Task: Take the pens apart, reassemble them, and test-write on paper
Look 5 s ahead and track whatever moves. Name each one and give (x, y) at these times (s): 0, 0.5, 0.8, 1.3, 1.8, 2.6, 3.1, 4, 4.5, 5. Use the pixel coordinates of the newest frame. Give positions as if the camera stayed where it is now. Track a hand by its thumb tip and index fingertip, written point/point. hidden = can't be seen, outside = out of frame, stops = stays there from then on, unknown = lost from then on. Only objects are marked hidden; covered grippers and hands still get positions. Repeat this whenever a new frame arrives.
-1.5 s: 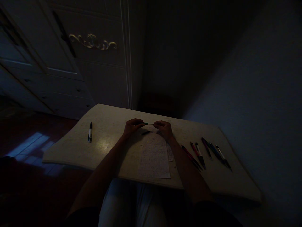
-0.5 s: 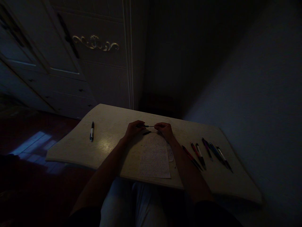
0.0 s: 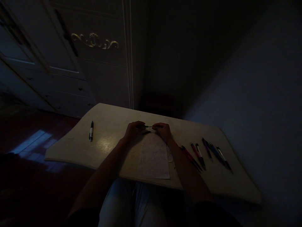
green pen barrel with refill: (143, 127) (143, 127) (142, 126) (142, 121) (140, 121) (140, 124) (142, 126) (143, 125) (145, 122) (145, 121)
dark pen grip section: (146, 133) (146, 133) (146, 133) (146, 133) (157, 122) (154, 124) (152, 126) (152, 126) (153, 123) (154, 122)
left hand: (146, 128)/(145, 125) (146, 128)/(145, 124) (145, 127)/(145, 124) (144, 123)/(142, 120) (139, 123)/(140, 121) (141, 125)/(143, 124) (144, 128)/(145, 126) (145, 127)/(146, 122) (139, 118)/(140, 125) (141, 119)/(140, 117)
right hand: (152, 127)/(153, 126) (151, 128)/(152, 125) (151, 129)/(152, 124) (147, 133)/(147, 132) (158, 124)/(158, 124) (157, 124)/(157, 123) (153, 127)/(152, 125) (153, 124)/(152, 127) (154, 123)/(154, 124) (156, 122)/(156, 123)

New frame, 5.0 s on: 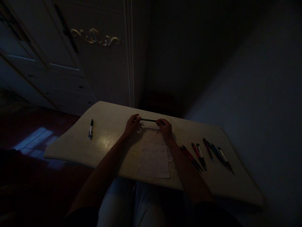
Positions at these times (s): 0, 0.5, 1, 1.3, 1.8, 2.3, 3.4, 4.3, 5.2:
left hand: (141, 117)/(140, 116) (144, 122)/(141, 114) (144, 123)/(142, 117) (141, 117)/(141, 120) (144, 122)/(142, 117) (144, 122)/(142, 119) (143, 121)/(143, 120) (144, 124)/(143, 121) (139, 119)/(137, 116)

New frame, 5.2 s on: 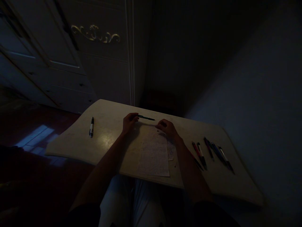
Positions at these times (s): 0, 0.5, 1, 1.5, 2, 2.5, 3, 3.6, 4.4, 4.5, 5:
small pen tip cone: (158, 131) (159, 125) (157, 119) (158, 119) (158, 118) (158, 119) hidden hidden hidden hidden hidden
right hand: (156, 126)/(159, 126) (158, 123)/(158, 125) (158, 120)/(158, 119) (158, 120)/(159, 118) (158, 120)/(159, 118) (158, 120)/(159, 118) (159, 119)/(158, 120) (160, 119)/(160, 120) (158, 119)/(158, 120) (159, 119)/(159, 120) (161, 117)/(159, 118)

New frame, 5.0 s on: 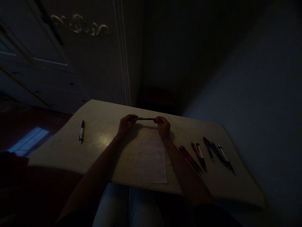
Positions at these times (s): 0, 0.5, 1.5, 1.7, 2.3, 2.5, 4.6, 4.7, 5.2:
green pen barrel with refill: (143, 119) (145, 120) (144, 120) (145, 121) (127, 121) (126, 124) (162, 129) (162, 130) (160, 132)
dark pen grip section: (152, 119) (153, 121) (153, 122) (154, 122) (130, 129) (131, 131) (152, 129) (152, 131) (151, 135)
small pen tip cone: hidden hidden hidden hidden (132, 134) (133, 135) (147, 130) (146, 131) hidden
left hand: (138, 119)/(137, 118) (138, 120)/(136, 118) (140, 119)/(138, 115) (140, 121)/(138, 114) (125, 113)/(124, 111) (121, 114)/(121, 111) (143, 134)/(143, 132) (144, 135)/(145, 133) (145, 132)/(147, 131)
right hand: (157, 118)/(156, 119) (157, 118)/(156, 125) (157, 121)/(156, 126) (158, 120)/(159, 126) (172, 115)/(166, 118) (170, 116)/(164, 119) (147, 129)/(150, 129) (147, 131)/(149, 131) (146, 136)/(148, 136)

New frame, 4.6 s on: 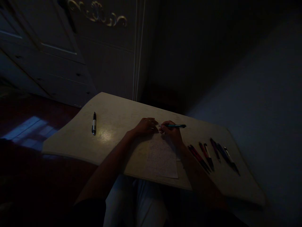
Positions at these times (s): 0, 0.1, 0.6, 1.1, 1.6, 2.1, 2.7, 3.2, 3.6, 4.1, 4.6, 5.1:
green pen barrel with refill: (176, 126) (175, 127) (172, 130) (174, 128) (171, 131) (171, 132) (171, 131) (169, 132) stops
dark pen grip section: (166, 126) (165, 128) (163, 131) (165, 130) (162, 132) (162, 132) (163, 133) (161, 134) stops
written sheet of paper: (162, 154) (162, 154) (162, 154) (167, 153) (170, 152) stops
left hand: (155, 131)/(156, 128) (155, 131)/(157, 130) (156, 129)/(158, 127) (154, 140)/(159, 129) (155, 141)/(159, 131) (155, 141)/(159, 131) (155, 143)/(159, 131) stops
right hand: (161, 125)/(162, 125) (161, 127)/(162, 127) (159, 132)/(159, 132) (161, 131)/(162, 131) (159, 133)/(159, 133) (159, 134)/(158, 133) (159, 133)/(159, 133) (158, 134)/(157, 135) stops

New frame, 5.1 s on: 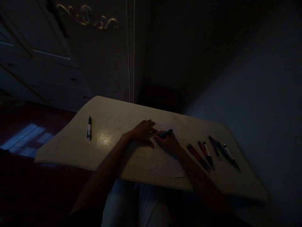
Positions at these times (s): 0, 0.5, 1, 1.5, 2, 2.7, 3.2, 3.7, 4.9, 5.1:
green pen barrel with refill: (166, 132) (173, 131) (183, 121) (176, 125) (171, 128) (172, 126) (179, 125) (180, 127) (183, 127) (182, 126)
dark pen grip section: (158, 136) (164, 130) (174, 125) (168, 126) (164, 129) (166, 128) (171, 127) (171, 125) hidden hidden
small pen tip cone: hidden hidden (170, 127) (165, 125) (161, 129) (164, 129) (167, 128) (167, 124) hidden hidden
written sheet of paper: (167, 154) (167, 154) (167, 154) (167, 154) (167, 154) (167, 154) (167, 154) (167, 154) (160, 149) (160, 149)
left hand: (153, 147)/(157, 131) (153, 147)/(157, 131) (154, 140)/(156, 128) (155, 137)/(155, 125) (155, 137)/(154, 131) (154, 137)/(154, 131) (155, 137)/(155, 130) (155, 133)/(155, 130) (153, 129)/(152, 127) (154, 130)/(153, 128)
right hand: (155, 137)/(155, 138) (159, 130)/(159, 131) (172, 121)/(172, 127) (166, 125)/(166, 125) (164, 127)/(162, 128) (165, 126)/(164, 127) (170, 125)/(169, 126) (170, 124)/(169, 124) (178, 121)/(177, 120) (178, 121)/(177, 120)

